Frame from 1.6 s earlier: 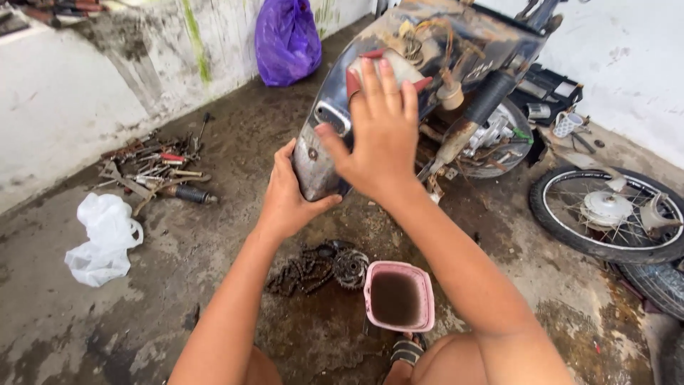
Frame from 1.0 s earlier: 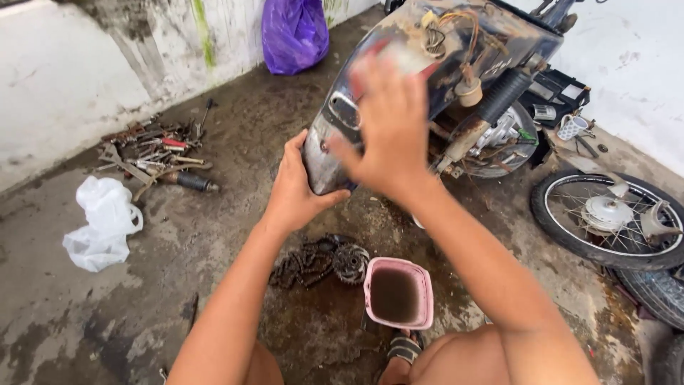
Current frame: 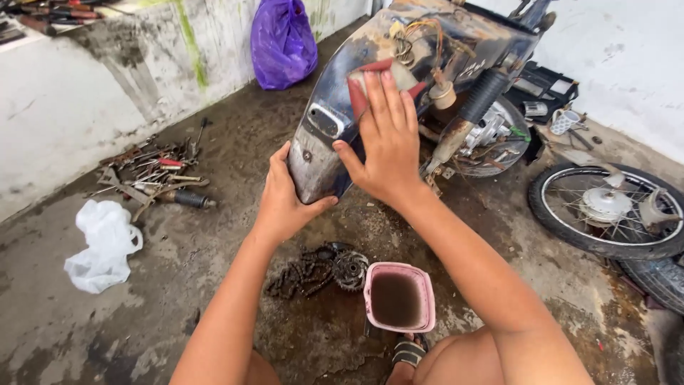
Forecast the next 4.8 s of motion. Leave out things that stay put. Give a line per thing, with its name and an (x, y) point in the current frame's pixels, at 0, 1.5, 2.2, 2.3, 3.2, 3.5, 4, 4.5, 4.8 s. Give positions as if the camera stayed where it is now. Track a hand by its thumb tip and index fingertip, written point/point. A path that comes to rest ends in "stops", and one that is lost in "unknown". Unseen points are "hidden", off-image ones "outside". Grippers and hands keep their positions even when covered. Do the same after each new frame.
red and grey sandpaper: (383, 86) hidden (348, 247) (361, 238) (401, 218) (383, 121) (360, 88) (343, 119) (356, 92)
left hand: (334, 199)/(289, 146) (360, 282)/(355, 270) (351, 255)/(353, 243) (350, 248)/(351, 239) (279, 204)/(279, 205) (282, 152)/(294, 149) (299, 157)/(301, 142) stops
right hand: (330, 145)/(349, 102) (383, 313)/(385, 308) (359, 257)/(347, 244) (372, 257)/(363, 243) (394, 236)/(391, 223) (390, 141)/(377, 124) (352, 114)/(345, 97) (345, 145)/(331, 130) (353, 131)/(339, 108)

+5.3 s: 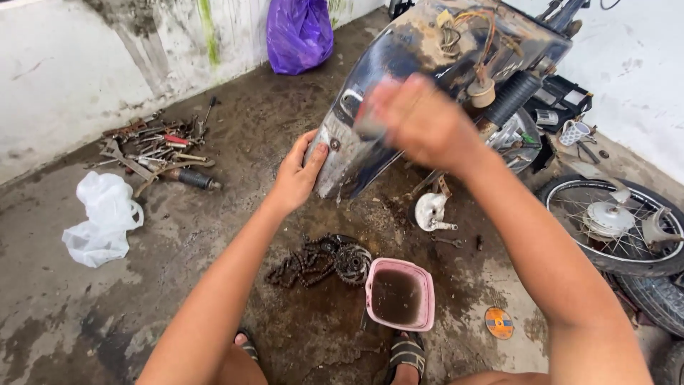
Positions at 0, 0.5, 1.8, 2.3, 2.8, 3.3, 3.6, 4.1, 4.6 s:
red and grey sandpaper: (376, 109) (376, 109) (371, 93) (349, 108) (379, 175) (385, 202) (362, 178) (393, 73) (395, 68)
left hand: (325, 142)/(326, 131) (326, 143)/(327, 131) (326, 139)/(325, 130) (328, 140)/(323, 124) (378, 197)/(372, 188) (389, 220)/(382, 207) (359, 195)/(360, 199) (456, 127)/(406, 51) (455, 129)/(407, 41)
right hand: (386, 120)/(379, 91) (395, 106)/(384, 80) (375, 114)/(372, 95) (352, 135)/(350, 116) (375, 192)/(380, 184) (386, 206)/(388, 200) (391, 186)/(393, 174) (445, 136)/(447, 133) (444, 148)/(443, 149)

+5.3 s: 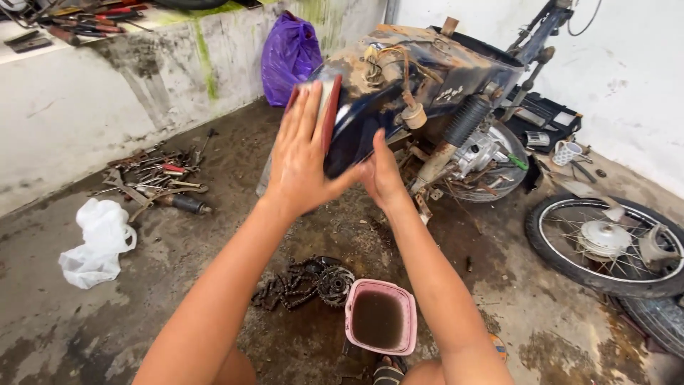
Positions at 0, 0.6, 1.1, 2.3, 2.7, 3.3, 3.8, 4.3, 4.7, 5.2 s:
red and grey sandpaper: (316, 105) (334, 88) (338, 104) (345, 86) (347, 85) (331, 115) (318, 131) (307, 136) (310, 98) (328, 112)
left hand: (368, 163)/(322, 88) (392, 144)/(353, 68) (391, 170)/(351, 86) (409, 147)/(358, 72) (415, 150)/(365, 72) (406, 184)/(346, 95) (390, 194)/(327, 116) (375, 207)/(320, 120) (386, 168)/(317, 82) (392, 184)/(336, 90)
right hand: (376, 133)/(360, 150) (362, 132)/(363, 161) (370, 141)/(381, 173) (372, 143)/(355, 148) (369, 141)/(351, 147) (373, 146)/(360, 151) (368, 148)/(357, 157) (369, 140)/(356, 159) (374, 146)/(362, 158) (370, 146)/(383, 160)

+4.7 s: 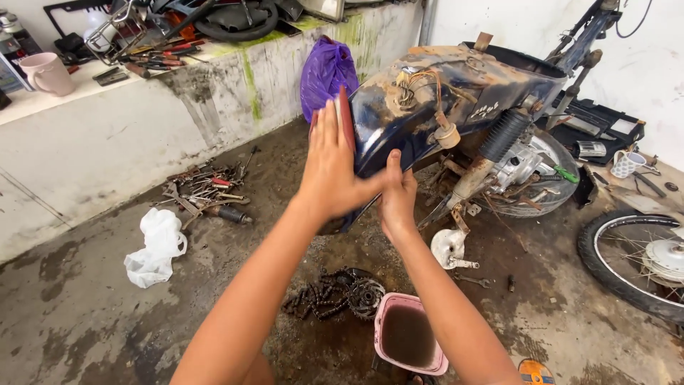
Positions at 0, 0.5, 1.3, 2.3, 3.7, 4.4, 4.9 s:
red and grey sandpaper: (336, 118) (352, 130) (357, 132) (377, 103) (374, 127) (360, 136) (365, 125)
left hand: (407, 181)/(343, 103) (414, 196)/(359, 109) (426, 204)/(368, 116) (458, 168)/(388, 91) (443, 193)/(387, 112) (427, 200)/(370, 121) (434, 196)/(375, 115)
right hand: (399, 160)/(388, 172) (394, 160)/(410, 173) (396, 159)/(402, 171) (399, 161)/(383, 157) (397, 162)/(385, 143) (396, 159)/(397, 166) (398, 157)/(378, 154)

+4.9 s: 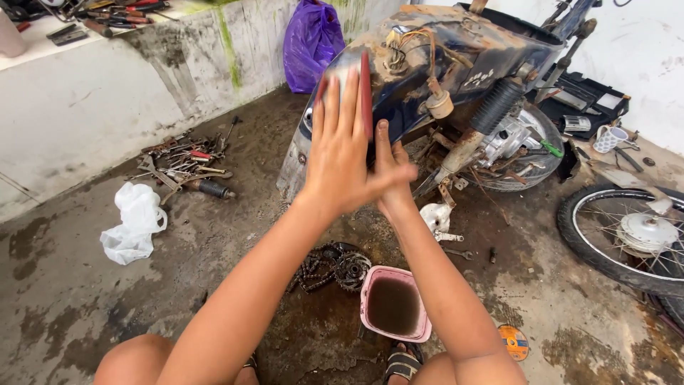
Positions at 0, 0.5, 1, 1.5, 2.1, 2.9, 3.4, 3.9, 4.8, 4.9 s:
red and grey sandpaper: (346, 88) (342, 89) (344, 84) (335, 80) (324, 79) (345, 81) (347, 75) (349, 52) (345, 54) (347, 75)
left hand: (418, 166)/(357, 77) (422, 164)/(355, 73) (414, 161)/(360, 66) (395, 158)/(347, 68) (381, 151)/(336, 68) (404, 151)/(361, 66) (410, 148)/(363, 56) (402, 101)/(377, 29) (412, 123)/(368, 48) (409, 153)/(366, 62)
right hand: (382, 124)/(362, 122) (382, 129)/(383, 132) (368, 148)/(359, 154) (379, 304)/(384, 310) (387, 182)/(390, 203) outside/(429, 16) (432, 6)/(434, 8) unknown

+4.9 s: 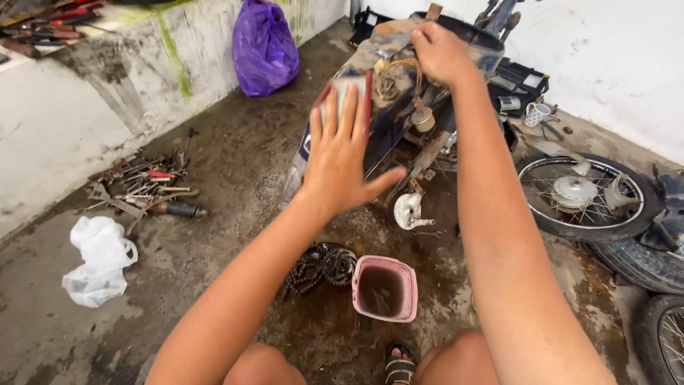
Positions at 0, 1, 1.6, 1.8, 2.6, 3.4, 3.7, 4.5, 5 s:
red and grey sandpaper: (346, 98) (340, 72) (339, 100) (350, 81) (324, 76) (338, 92) (341, 100) (317, 129) (331, 93)
left hand: (409, 164)/(363, 86) (380, 149)/(356, 62) (377, 182)/(353, 92) (394, 151)/(369, 73) (388, 144)/(336, 63) (393, 161)/(348, 80) (379, 176)/(353, 94) (374, 182)/(333, 121) (408, 145)/(347, 82)
right hand: (413, 30)/(414, 29) (415, 35)/(412, 38) (414, 33)/(410, 38) (415, 32)/(410, 33) (415, 28)/(415, 47) (470, 50)/(459, 41) (394, 245)/(388, 258) (379, 150)/(389, 169) (311, 32)/(327, 63)

